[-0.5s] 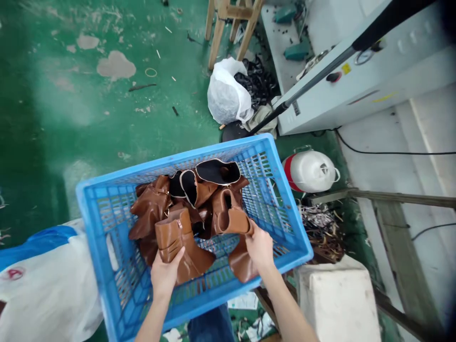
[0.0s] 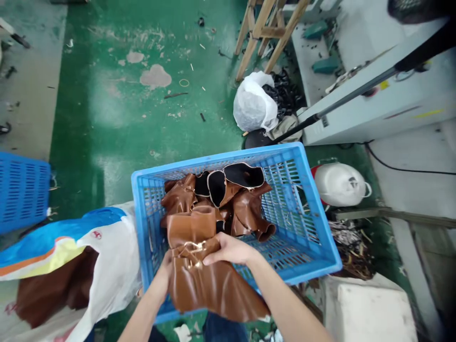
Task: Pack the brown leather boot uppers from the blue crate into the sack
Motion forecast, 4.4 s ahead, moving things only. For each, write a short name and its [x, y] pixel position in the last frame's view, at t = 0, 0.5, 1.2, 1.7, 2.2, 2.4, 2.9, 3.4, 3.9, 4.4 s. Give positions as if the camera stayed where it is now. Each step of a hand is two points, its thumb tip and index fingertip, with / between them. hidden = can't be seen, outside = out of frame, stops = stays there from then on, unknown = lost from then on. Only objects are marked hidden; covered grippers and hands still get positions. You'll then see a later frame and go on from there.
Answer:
white woven sack with blue and orange print: [71, 271] [71, 271] [71, 271] [71, 271] [71, 271] [71, 271] [71, 271] [71, 271] [42, 301] [52, 284]
bunch of brown leather boot uppers: [207, 266] [208, 267] [204, 284] outside outside outside hidden hidden outside [61, 278]
left hand: [182, 242]/[186, 243] [188, 265]/[179, 247] [187, 254]/[178, 241] outside unknown
right hand: [210, 264]/[205, 256] [214, 244]/[218, 242] [251, 312]/[222, 284] outside unknown

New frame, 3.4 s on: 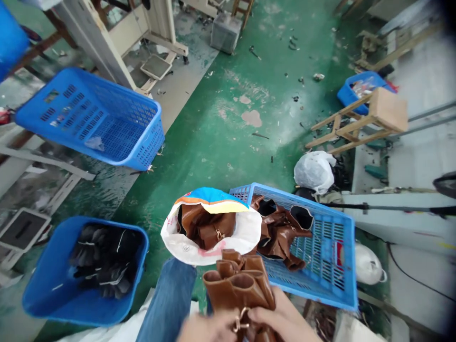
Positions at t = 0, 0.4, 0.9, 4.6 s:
white woven sack with blue and orange print: [210, 226] [193, 226] [205, 221] [202, 220]
bunch of brown leather boot uppers: [239, 294] [222, 251] [206, 219] hidden
left hand: [215, 274]/[219, 258] [216, 190]/[211, 190] [213, 185]/[208, 188] [278, 221]/[274, 211]
right hand: [254, 311]/[246, 294] [235, 232]/[230, 233] [226, 204]/[223, 209] [312, 243]/[308, 240]

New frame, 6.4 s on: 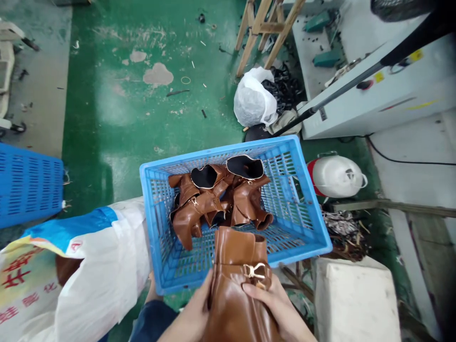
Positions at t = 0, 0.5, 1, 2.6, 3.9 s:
white woven sack with blue and orange print: [78, 271] [78, 271] [78, 271] [53, 277] [7, 311]
bunch of brown leather boot uppers: [239, 290] [270, 256] [299, 294] [5, 334] [63, 285]
brown leather boot upper: [189, 214] [192, 208] [187, 235] hidden hidden
left hand: [231, 295]/[226, 256] [202, 217]/[195, 199] [193, 223]/[191, 214] outside/[2, 280] outside
right hand: [248, 285]/[244, 269] [280, 262]/[282, 253] [320, 298]/[300, 271] outside/[33, 298] [26, 282]/[28, 274]

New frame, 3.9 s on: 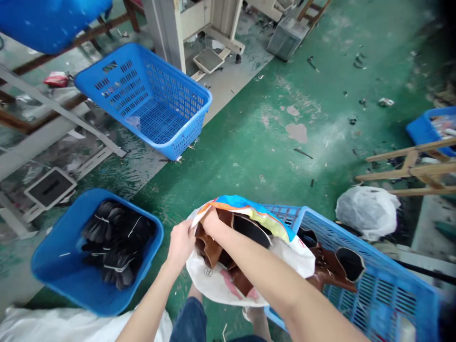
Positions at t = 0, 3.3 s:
white woven sack with blue and orange print: [246, 252] [239, 236]
left hand: [193, 225]/[196, 228] [338, 308]/[329, 309]
right hand: [195, 215]/[195, 209] [379, 308]/[360, 293]

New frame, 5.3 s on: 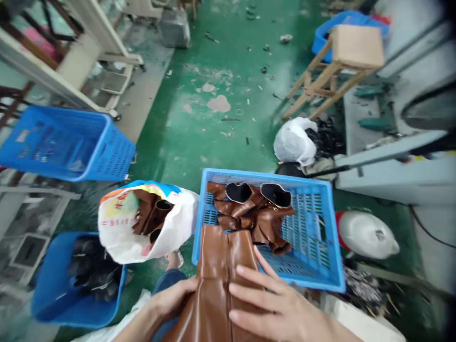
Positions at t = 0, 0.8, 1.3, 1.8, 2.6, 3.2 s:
white woven sack with blue and orange print: [146, 221] [146, 221] [146, 221] [145, 226] [143, 234] [132, 227]
bunch of brown leather boot uppers: [221, 290] [67, 268] [142, 218] [141, 223] [136, 223] [142, 217]
left hand: [207, 281]/[220, 290] [23, 287]/[75, 251] unknown
right hand: [255, 322]/[232, 311] [71, 276]/[90, 263] [147, 198]/[149, 202] [152, 203]/[155, 204] [151, 207]/[158, 204] [154, 207]/[162, 203]

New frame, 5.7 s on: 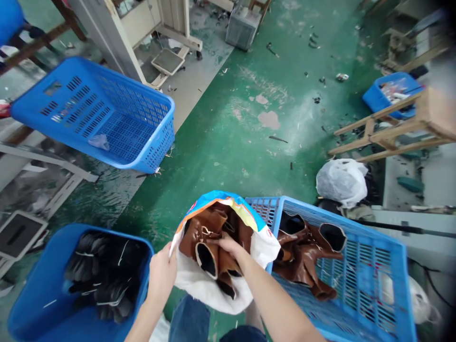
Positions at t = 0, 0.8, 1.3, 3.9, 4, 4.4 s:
white woven sack with blue and orange print: [224, 252] [225, 251] [226, 256] [241, 237] stops
brown leather boot upper: hidden hidden hidden [302, 253] [307, 260] [332, 275]
brown leather boot upper: hidden hidden hidden [317, 252] [326, 257] [358, 278]
left hand: [174, 248]/[179, 248] [179, 249]/[182, 254] [199, 253]/[191, 248] [301, 247]/[300, 246] [306, 253]/[305, 252] [341, 265]/[321, 251]

